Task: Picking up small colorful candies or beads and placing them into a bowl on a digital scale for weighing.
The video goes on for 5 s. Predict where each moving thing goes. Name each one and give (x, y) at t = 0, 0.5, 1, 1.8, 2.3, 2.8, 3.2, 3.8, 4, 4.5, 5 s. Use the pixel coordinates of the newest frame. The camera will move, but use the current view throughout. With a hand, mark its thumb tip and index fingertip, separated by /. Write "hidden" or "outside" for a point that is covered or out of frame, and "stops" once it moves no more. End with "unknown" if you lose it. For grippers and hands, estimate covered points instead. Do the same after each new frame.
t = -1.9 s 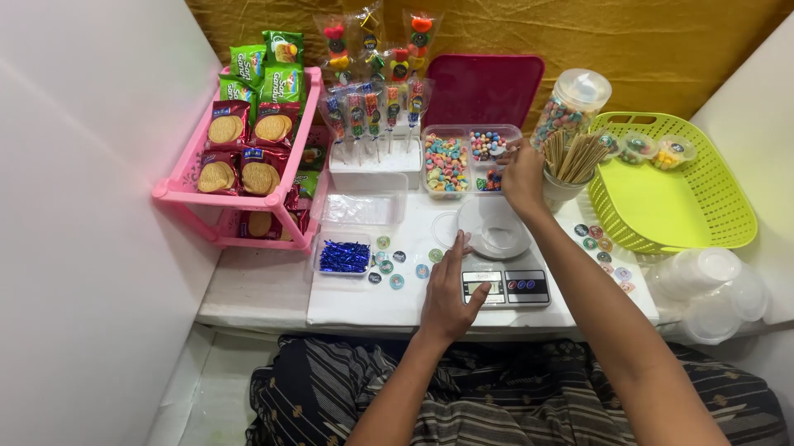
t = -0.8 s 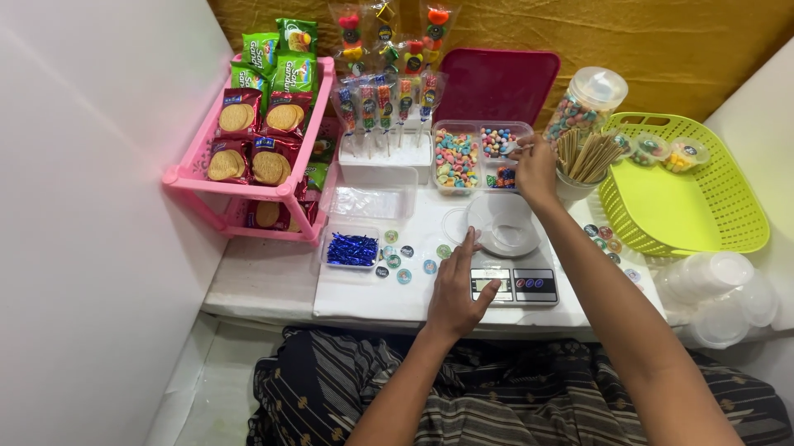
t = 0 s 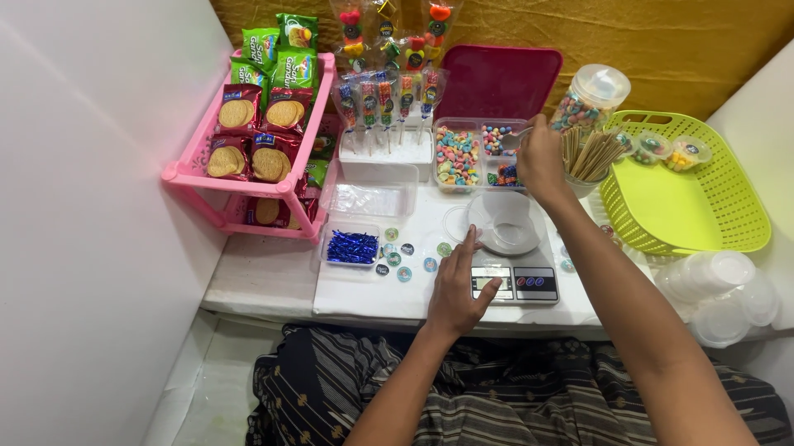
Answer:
small metal spoon: (519, 135) (512, 134) (517, 144) (509, 141) (509, 145) (507, 144) (511, 152) (529, 161) (537, 187) (533, 238) (522, 141)
right hand: (531, 139)/(525, 129) (521, 136)/(514, 132) (527, 135)/(517, 140) (524, 130)/(516, 135) (520, 132)/(511, 138) (522, 135)/(510, 139) (531, 149)/(518, 147) (561, 165)/(544, 158) (581, 194)/(559, 187) (565, 246)/(542, 234) (534, 133)/(524, 139)

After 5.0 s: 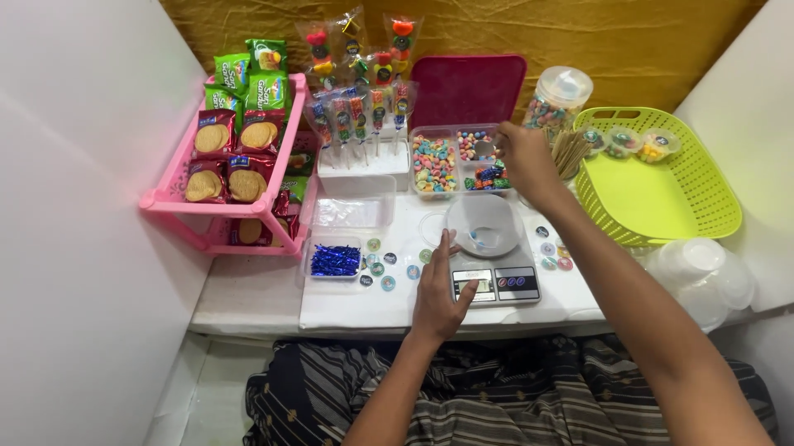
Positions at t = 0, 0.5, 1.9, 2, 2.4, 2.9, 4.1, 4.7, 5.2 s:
right hand: (500, 136)/(492, 142) (484, 123)/(476, 130) (486, 123)/(486, 135) (489, 117)/(486, 144) (495, 108)/(488, 122) (489, 110)/(488, 122) (468, 104)/(480, 115) (481, 121)/(488, 128) (489, 127)/(488, 135)

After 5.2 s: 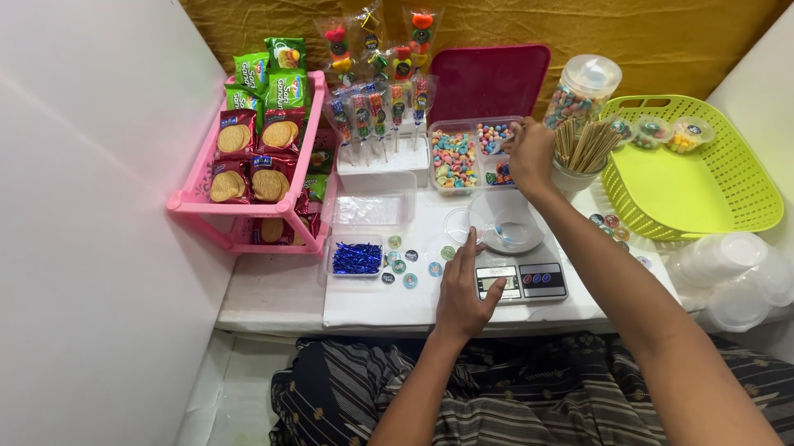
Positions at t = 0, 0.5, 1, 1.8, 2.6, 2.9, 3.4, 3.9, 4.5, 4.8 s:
small metal spoon: (510, 140) (508, 143) (505, 141) (516, 152) (535, 231) (534, 233) (534, 232) (537, 157) (503, 127) (504, 121)
right hand: (513, 121)/(511, 130) (518, 131)/(509, 138) (524, 134)/(516, 135) (553, 146)/(533, 148) (555, 234)/(547, 230) (545, 240)/(540, 231) (551, 233)/(538, 234) (552, 155)/(538, 154) (501, 137)/(499, 124) (506, 118)/(499, 116)

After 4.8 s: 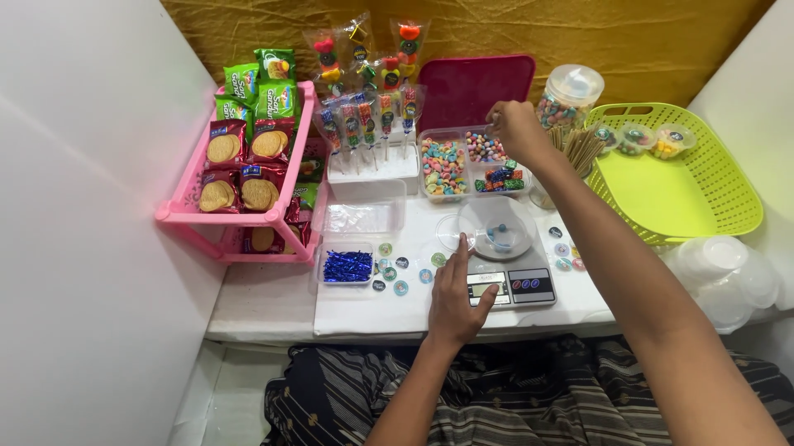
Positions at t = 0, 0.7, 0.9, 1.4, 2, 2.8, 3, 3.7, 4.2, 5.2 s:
small metal spoon: (493, 129) (496, 138) (497, 140) (500, 146) (502, 149) (502, 140) (502, 138) (495, 136) (496, 139) (528, 241)
right hand: (494, 125)/(488, 124) (491, 129)/(494, 139) (494, 142)/(496, 150) (505, 142)/(498, 142) (509, 136)/(501, 145) (510, 133)/(502, 140) (505, 129)/(501, 136) (504, 125)/(494, 133) (515, 140)/(504, 133) (555, 250)/(533, 247)

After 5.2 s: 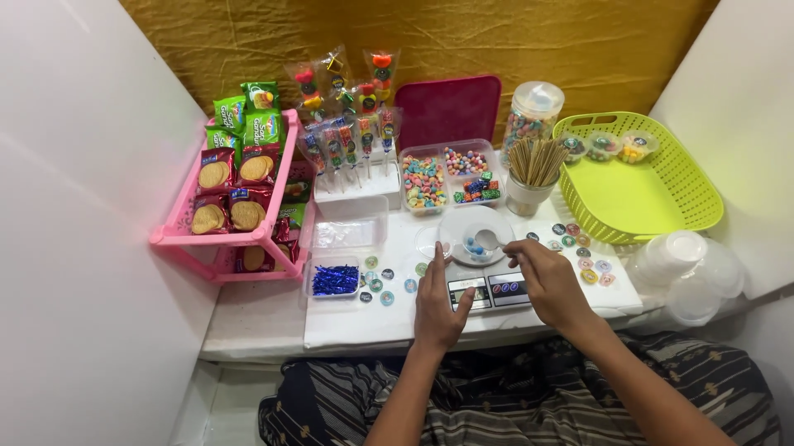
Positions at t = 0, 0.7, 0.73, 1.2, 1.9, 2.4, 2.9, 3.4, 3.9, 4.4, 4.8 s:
small metal spoon: (498, 245) (456, 147) (455, 147) (461, 145) (455, 140) (461, 145) (453, 148) stops
right hand: (522, 252)/(502, 251) (465, 143)/(458, 148) (464, 143)/(458, 149) (469, 142)/(463, 146) (458, 136)/(457, 141) (458, 136)/(459, 146) (451, 137)/(452, 146) (455, 141)/(454, 144) (457, 147)/(447, 137) (469, 127)/(458, 134) (466, 129)/(456, 135)

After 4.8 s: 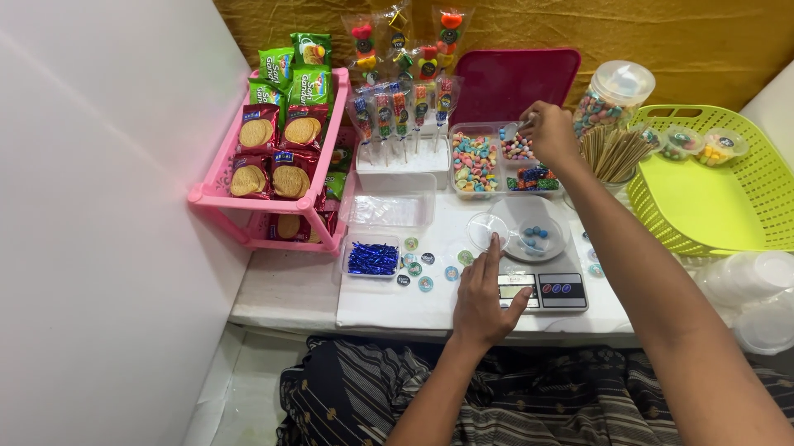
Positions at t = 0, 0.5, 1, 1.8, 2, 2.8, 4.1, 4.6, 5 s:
small metal spoon: (519, 128) (520, 140) (536, 144) (565, 241) (563, 240) (558, 238) (532, 129) hidden hidden
right hand: (534, 114)/(521, 120) (542, 142)/(530, 134) (568, 155)/(549, 143) (589, 255)/(571, 244) (583, 253)/(566, 241) (577, 255)/(563, 247) (534, 117)/(532, 115) (532, 128)/(532, 127) (524, 118)/(526, 121)

